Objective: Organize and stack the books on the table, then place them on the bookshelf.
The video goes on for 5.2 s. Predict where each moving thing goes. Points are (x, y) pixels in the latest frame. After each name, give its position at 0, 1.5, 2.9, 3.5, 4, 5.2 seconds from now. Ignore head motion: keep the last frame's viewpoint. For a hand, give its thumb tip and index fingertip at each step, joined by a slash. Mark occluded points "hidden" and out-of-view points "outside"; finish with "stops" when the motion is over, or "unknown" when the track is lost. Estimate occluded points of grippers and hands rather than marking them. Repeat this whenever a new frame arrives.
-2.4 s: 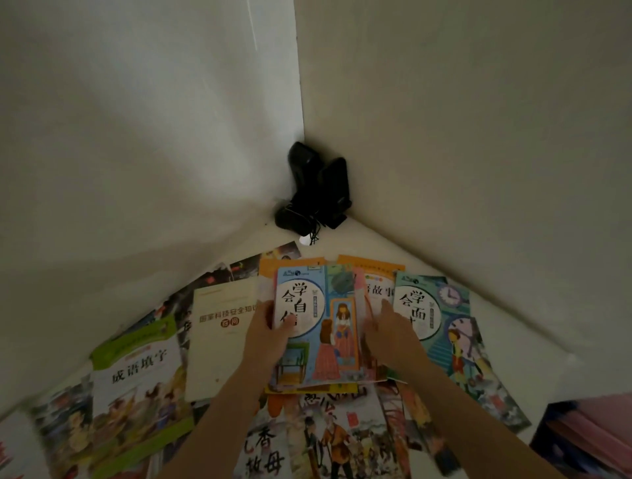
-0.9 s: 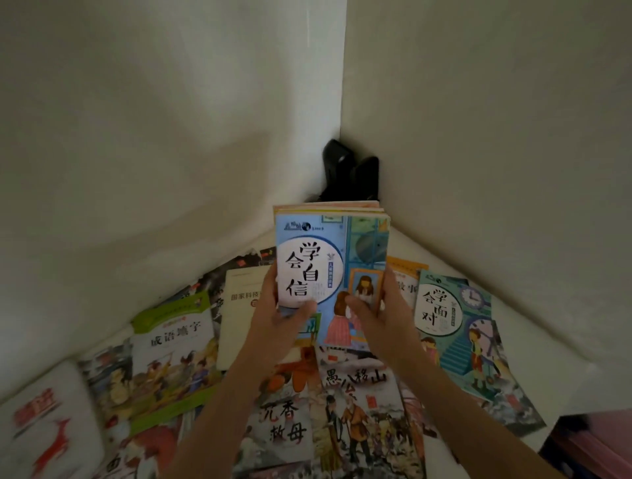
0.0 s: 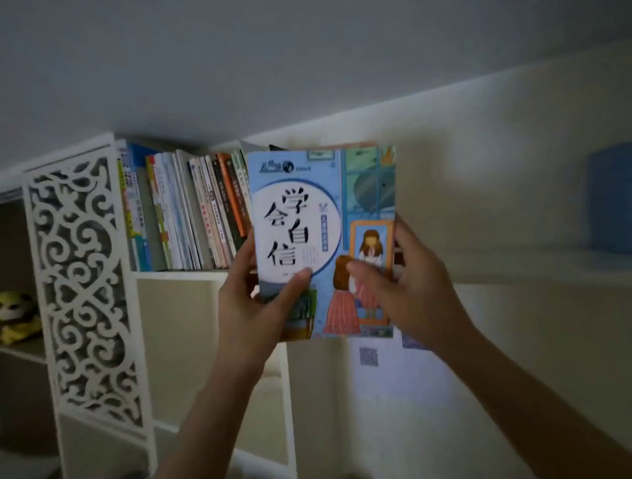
book stack with blue cover: (324, 242) (337, 209) hidden hidden hidden hidden
left hand: (309, 274)/(272, 234) (349, 248)/(335, 196) outside outside outside outside
right hand: (351, 265)/(360, 228) (358, 248)/(360, 195) unknown

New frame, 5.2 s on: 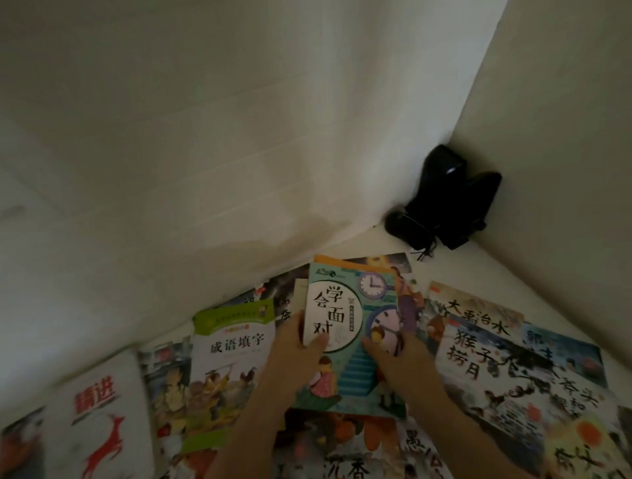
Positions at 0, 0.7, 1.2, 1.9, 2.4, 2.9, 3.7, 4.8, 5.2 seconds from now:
book stack with teal cover: (351, 338) (310, 368) (239, 376) (331, 434) (287, 443) outside hidden hidden hidden
white book with red deer: (99, 425) (99, 425) (99, 425) (99, 425) (99, 425) (102, 435) (284, 455) hidden hidden
green-edged book: (229, 370) (214, 369) hidden hidden hidden hidden hidden hidden hidden
left hand: (328, 332)/(322, 316) (282, 357)/(268, 328) (224, 357)/(203, 348) (301, 454)/(269, 405) (272, 450)/(243, 416) (101, 471)/outside outside/(248, 472) unknown
right hand: (367, 339)/(380, 335) (325, 352)/(336, 346) (261, 352)/(285, 337) (346, 447)/(369, 391) (306, 420)/(315, 409) (295, 438)/(309, 449) (320, 415)/(309, 433) unknown

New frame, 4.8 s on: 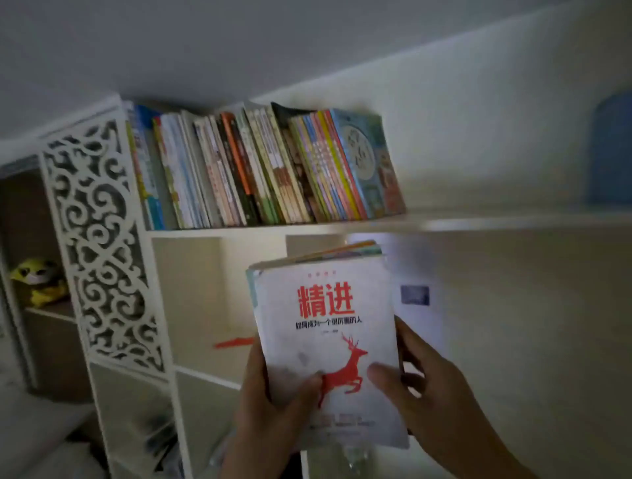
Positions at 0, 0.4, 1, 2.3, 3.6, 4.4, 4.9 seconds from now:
book stack with teal cover: (316, 257) (282, 52) (376, 129) (364, 161) hidden hidden hidden
white book with red deer: (331, 354) (362, 115) (418, 151) (388, 159) hidden hidden hidden
left hand: (326, 389)/(291, 328) (353, 144)/(322, 111) (393, 188)/(378, 149) (391, 243)/(393, 230) outside outside outside
right hand: (374, 369)/(381, 313) (399, 131)/(390, 105) (433, 163)/(425, 156) (411, 220)/(406, 201) outside outside outside

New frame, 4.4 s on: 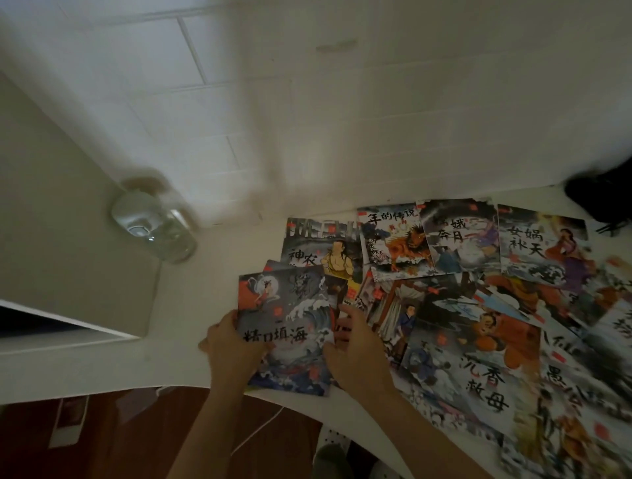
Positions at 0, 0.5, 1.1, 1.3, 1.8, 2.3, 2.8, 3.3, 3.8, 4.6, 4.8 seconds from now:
book stack with grey wave cover: (284, 331) (278, 327) (467, 343) (465, 352) (442, 352) (330, 258) (327, 265) (332, 283) (377, 347) (317, 344) (321, 342)
left hand: (280, 344)/(250, 320) (265, 325)/(257, 305) (445, 318)/(422, 289) (440, 333)/(400, 290) (421, 333)/(409, 301) (320, 256)/(290, 241) (314, 251)/(291, 234) (318, 267)/(304, 238) (352, 324)/(301, 301) (317, 358)/(299, 331) (318, 351)/(295, 325)
right hand: (327, 336)/(337, 302) (310, 318)/(340, 291) (503, 338)/(525, 333) (497, 375)/(549, 341) (473, 340)/(499, 327) (358, 247)/(369, 242) (349, 256)/(368, 238) (366, 275)/(373, 266) (448, 350)/(479, 335) (382, 328)/(399, 305) (401, 342)/(412, 330)

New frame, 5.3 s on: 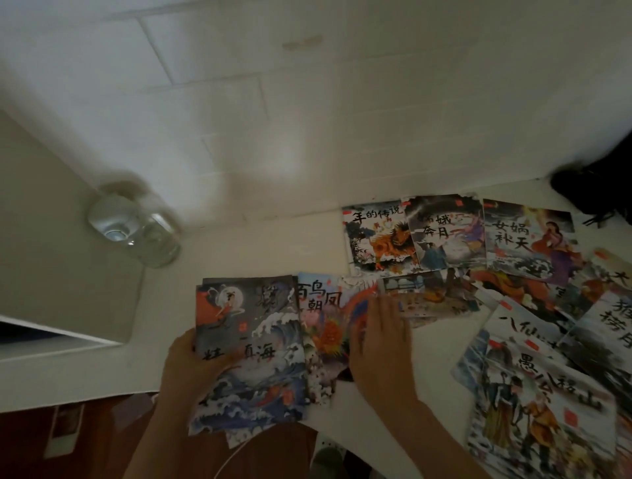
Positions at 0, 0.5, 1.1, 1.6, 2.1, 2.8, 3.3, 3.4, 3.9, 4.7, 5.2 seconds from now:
book stack with grey wave cover: (249, 354) (282, 353) (261, 256) (266, 243) (280, 250) (274, 257) (290, 250) (288, 247) outside hidden hidden
left hand: (247, 347)/(220, 337) (273, 342)/(239, 322) (248, 273)/(238, 263) (251, 254)/(233, 235) (268, 272)/(243, 254) (224, 224)/(237, 236) (268, 270)/(246, 248) (269, 271)/(243, 244) outside unknown
right hand: (354, 319)/(367, 298) (324, 321)/(349, 290) (304, 286)/(313, 255) (295, 265)/(306, 231) (276, 269)/(305, 234) (304, 222)/(299, 228) (308, 267)/(325, 229) (307, 268)/(326, 228) (12, 262)/(35, 121) unknown

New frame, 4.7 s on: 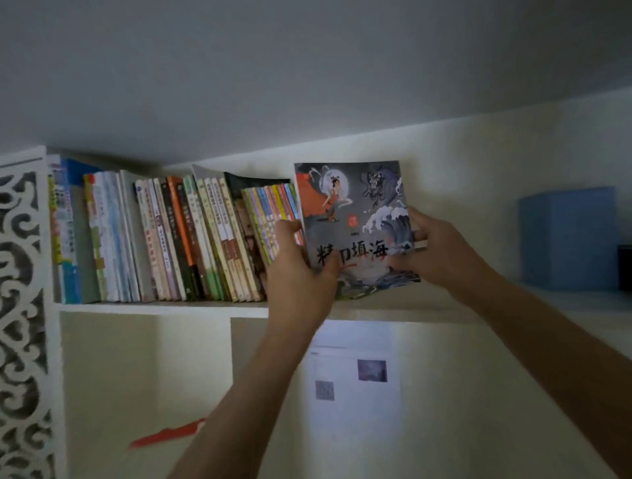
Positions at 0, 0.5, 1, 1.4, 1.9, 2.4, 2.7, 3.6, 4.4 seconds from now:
book stack with grey wave cover: (355, 227) (371, 245) (359, 249) (356, 248) (355, 248) (379, 289) hidden hidden hidden
left hand: (336, 253)/(308, 231) (366, 277)/(345, 241) (366, 286)/(341, 233) (368, 292)/(345, 237) (368, 293)/(339, 236) (427, 465)/(429, 445) outside outside outside
right hand: (385, 263)/(385, 214) (398, 267)/(385, 235) (361, 267)/(361, 221) (350, 272)/(349, 228) (359, 268)/(362, 240) (506, 452)/(489, 444) outside outside outside

